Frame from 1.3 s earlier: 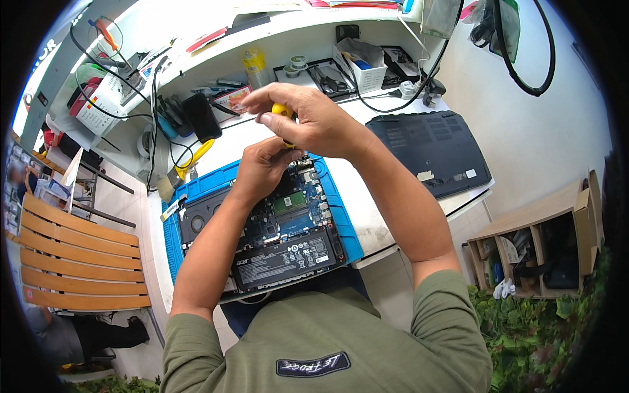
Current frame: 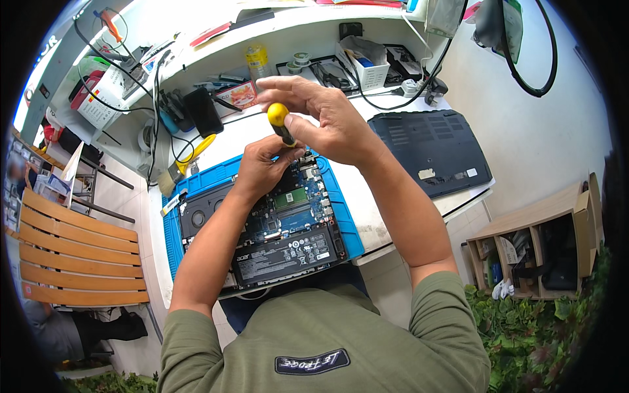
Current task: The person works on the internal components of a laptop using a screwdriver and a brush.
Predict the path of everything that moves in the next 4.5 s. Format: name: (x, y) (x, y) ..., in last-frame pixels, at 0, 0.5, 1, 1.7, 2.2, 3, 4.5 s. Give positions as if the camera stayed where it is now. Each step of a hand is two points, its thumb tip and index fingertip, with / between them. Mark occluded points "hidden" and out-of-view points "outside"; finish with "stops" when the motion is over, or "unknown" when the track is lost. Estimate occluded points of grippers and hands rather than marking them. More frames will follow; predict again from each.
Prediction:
yellow and black screwdriver: (285, 133) (292, 130) (284, 130) (257, 112) (138, 155) (129, 225) (225, 138)
left hand: (302, 154)/(296, 145) (298, 156)/(295, 149) (303, 150)/(293, 146) (288, 134)/(282, 131) (183, 158)/(175, 154) (159, 236)/(154, 238) (171, 198)/(167, 193)
right hand: (272, 123)/(265, 81) (277, 131)/(266, 85) (297, 103)/(289, 98) (304, 165)/(301, 148) (261, 146)/(267, 145) (236, 167)/(233, 158) (309, 142)/(310, 137)

